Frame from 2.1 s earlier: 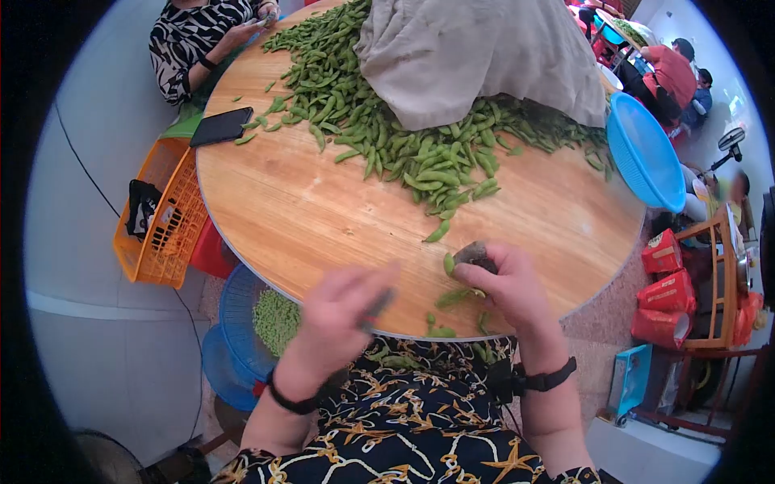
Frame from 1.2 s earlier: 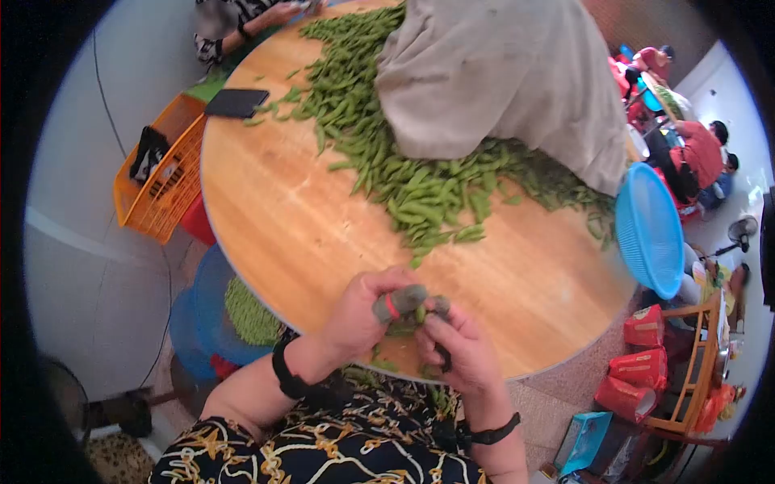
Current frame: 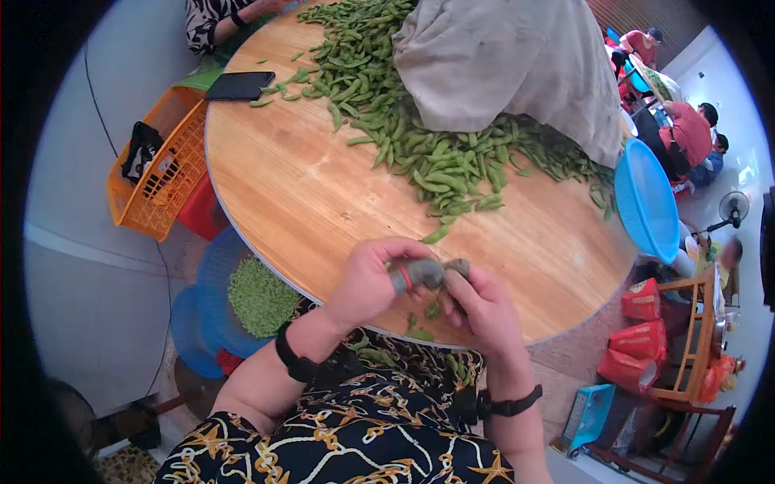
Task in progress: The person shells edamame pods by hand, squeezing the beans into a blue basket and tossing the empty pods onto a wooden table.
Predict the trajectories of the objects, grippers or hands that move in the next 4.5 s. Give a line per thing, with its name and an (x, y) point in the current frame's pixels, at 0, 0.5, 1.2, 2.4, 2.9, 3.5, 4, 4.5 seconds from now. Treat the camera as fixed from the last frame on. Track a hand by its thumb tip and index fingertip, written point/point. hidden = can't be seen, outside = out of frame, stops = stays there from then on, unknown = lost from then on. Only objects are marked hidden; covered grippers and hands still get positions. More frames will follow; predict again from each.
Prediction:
green edamame pod: (441, 286) (435, 305) (435, 305) hidden hidden hidden hidden hidden
green edamame pod: (436, 235) (451, 250) (480, 254) (432, 255) (432, 265) (429, 249) hidden hidden
green edamame pod: hidden hidden hidden hidden hidden hidden (473, 209) (465, 257)
left hand: (431, 268)/(433, 264) (420, 286)/(433, 280) (416, 304)/(421, 292) (438, 229)/(438, 232) (435, 236)/(443, 244) (425, 245)/(437, 224) (423, 238)/(434, 219) (456, 263)/(467, 248)
right hand: (451, 271)/(441, 281) (455, 257)/(459, 250) (484, 261)/(480, 265) (457, 258)/(446, 280) (450, 257)/(439, 265) (442, 253)/(444, 253) (468, 221)/(485, 220) (479, 264)/(471, 268)

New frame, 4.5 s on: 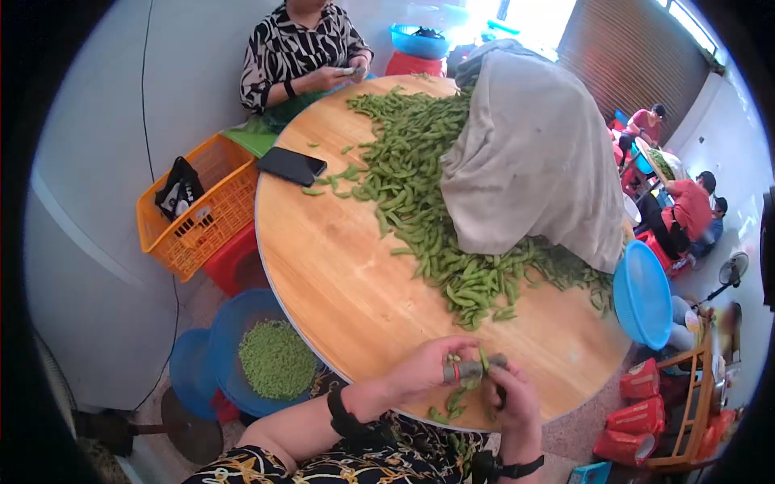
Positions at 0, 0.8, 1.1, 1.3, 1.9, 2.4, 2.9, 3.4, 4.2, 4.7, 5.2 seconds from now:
green edamame pod: (483, 359) (468, 347) (469, 370) (467, 353) (470, 365) (474, 370) hidden hidden hidden hidden hidden
handful of shelled green beans: (453, 359) (446, 350) (451, 352) (455, 353) (455, 365) hidden hidden hidden hidden (451, 356) (444, 346)
left hand: (476, 364)/(485, 352) (470, 357)/(470, 352) (475, 363)/(473, 366) (481, 366)/(479, 352) (470, 364)/(473, 352) (475, 368)/(483, 366) (465, 364)/(477, 360) (465, 355)/(470, 351) (469, 357)/(471, 351) (473, 364)/(470, 361) (462, 352)/(463, 341)
right hand: (493, 365)/(487, 368) (482, 367)/(468, 369) (480, 371)/(473, 382) (481, 362)/(475, 369) (485, 364)/(482, 365) (488, 365)/(494, 363) (479, 349)/(484, 359) (498, 354)/(493, 360) (480, 364)/(476, 374) (476, 373)/(467, 385) (475, 356)/(465, 365)

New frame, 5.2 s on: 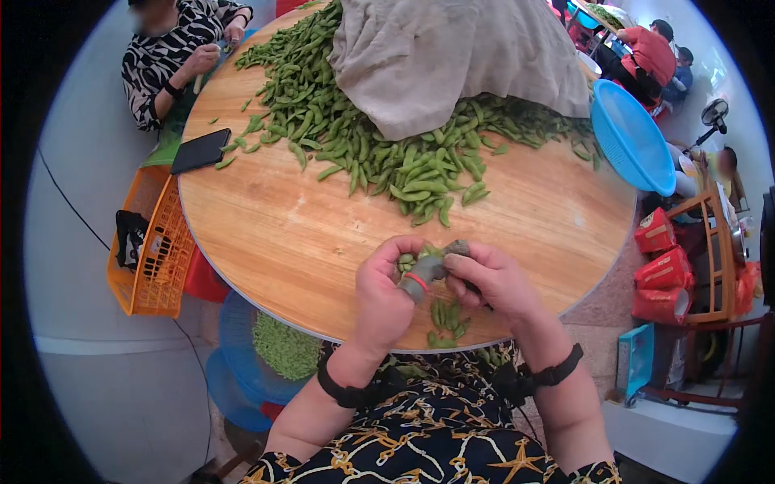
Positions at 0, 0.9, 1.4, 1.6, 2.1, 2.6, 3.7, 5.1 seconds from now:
green edamame pod: hidden (452, 277) (445, 272) (439, 262) (447, 261) hidden hidden hidden
green edamame pod: hidden hidden hidden hidden hidden (461, 306) (439, 271) (405, 245)
handful of shelled green beans: (406, 261) hidden hidden hidden hidden hidden hidden (387, 278)
left hand: (431, 261)/(428, 246) (438, 269)/(444, 251) (440, 275)/(439, 264) (451, 278)/(452, 270) (452, 273)/(451, 241) (459, 298)/(464, 285) (428, 264)/(425, 256) (390, 250)/(400, 231)
right hand: (449, 260)/(443, 275) (458, 276)/(458, 290) (460, 284)/(454, 298) (457, 285)/(449, 297) (476, 262)/(467, 272) (480, 270)/(473, 276) (460, 276)/(453, 298) (441, 223)/(448, 216)

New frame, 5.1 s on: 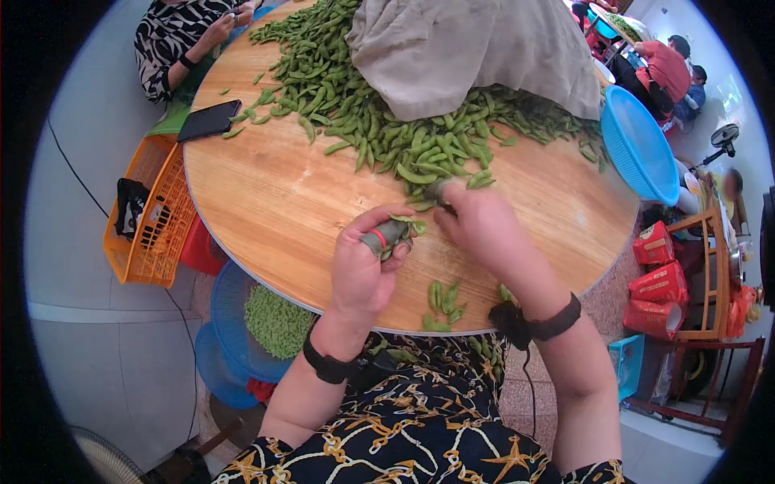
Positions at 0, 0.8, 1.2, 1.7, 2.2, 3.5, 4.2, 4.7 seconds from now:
green edamame pod: (424, 204) (449, 257) (452, 264) (457, 241) (460, 244) hidden hidden hidden
handful of shelled green beans: (387, 253) hidden hidden (424, 254) hidden hidden (414, 253) (417, 254)
left hand: (392, 226)/(405, 207) (442, 249)/(445, 233) (445, 257)/(451, 251) (459, 259)/(453, 243) (449, 247)/(455, 230) (441, 243)/(443, 241) (445, 247)/(442, 240) (448, 249)/(447, 242)
right hand: (446, 205)/(452, 199) (467, 258)/(461, 279) (467, 269)/(448, 272) (472, 257)/(464, 270) (466, 252)/(466, 249) (465, 264)/(458, 280) (466, 259)/(449, 271) (466, 260)/(452, 276)

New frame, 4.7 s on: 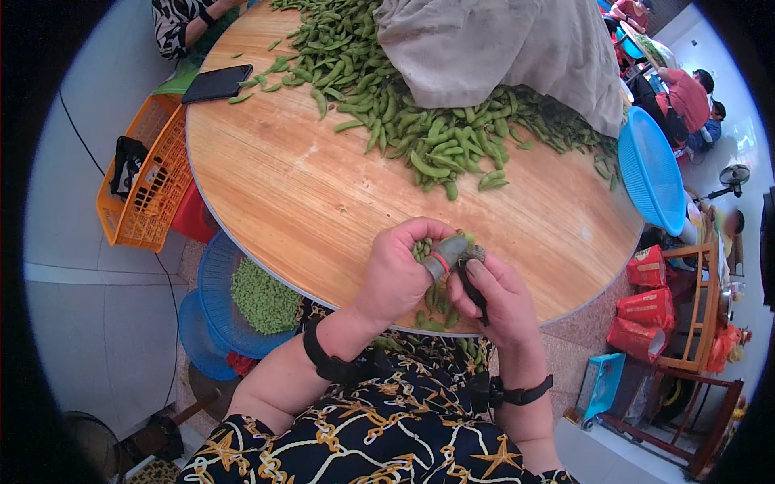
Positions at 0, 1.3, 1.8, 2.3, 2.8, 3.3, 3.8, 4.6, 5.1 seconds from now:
green edamame pod: hidden (490, 178) (460, 265) (463, 269) (465, 244) hidden hidden hidden hidden
green edamame pod: hidden hidden (495, 176) (495, 176) (495, 176) (481, 215) (460, 252) (468, 273) (464, 259)
handful of shelled green beans: (421, 249) hidden hidden (427, 254) (430, 243) (446, 277) (420, 242) (426, 240) (430, 239)
left hand: (455, 249)/(454, 241) (473, 294)/(485, 281) (444, 247)/(452, 241) (461, 255)/(457, 251) (458, 248)/(463, 233) (471, 291)/(479, 268) (446, 246)/(445, 234) (458, 252)/(466, 254) (451, 247)/(458, 234)
right hand: (472, 263)/(455, 277) (505, 205)/(510, 200) (475, 265)/(462, 282) (473, 269)/(463, 284) (479, 249)/(466, 260) (491, 224)/(498, 221) (479, 276)/(471, 300) (472, 281)/(463, 293) (474, 267)/(471, 270)

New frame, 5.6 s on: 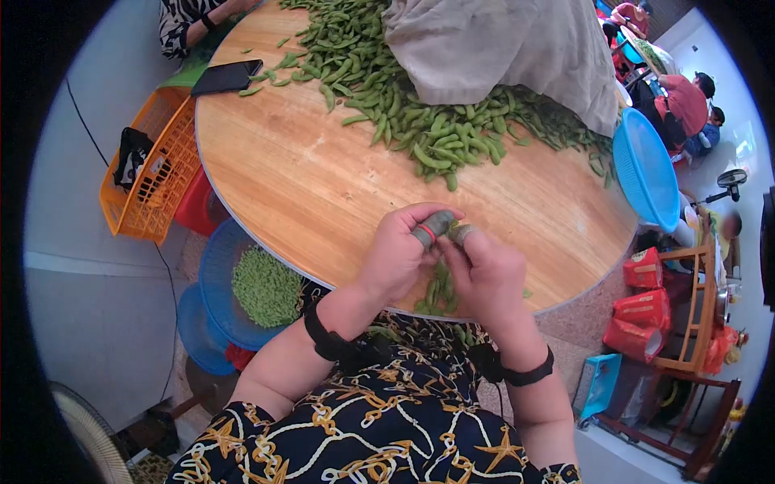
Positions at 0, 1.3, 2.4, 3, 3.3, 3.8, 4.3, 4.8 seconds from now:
green edamame pod: hidden (469, 183) (460, 248) (442, 226) (461, 246) hidden hidden hidden
green edamame pod: hidden hidden hidden hidden (431, 171) (453, 227) (436, 216) (428, 233)
handful of shelled green beans: hidden hidden hidden (408, 218) (405, 237) (427, 230) (229, 253) hidden
left hand: (444, 227)/(457, 214) (445, 229)/(455, 211) (455, 242)/(461, 235) (434, 216)/(436, 209) (416, 208)/(426, 198) (452, 236)/(451, 222) (244, 250)/(247, 242) (330, 264)/(329, 231)
right hand: (449, 246)/(460, 249) (473, 197)/(487, 194) (470, 247)/(458, 257) (457, 219)/(452, 235) (453, 173)/(456, 166) (455, 228)/(456, 227) (450, 234)/(465, 229) (445, 243)/(454, 244)

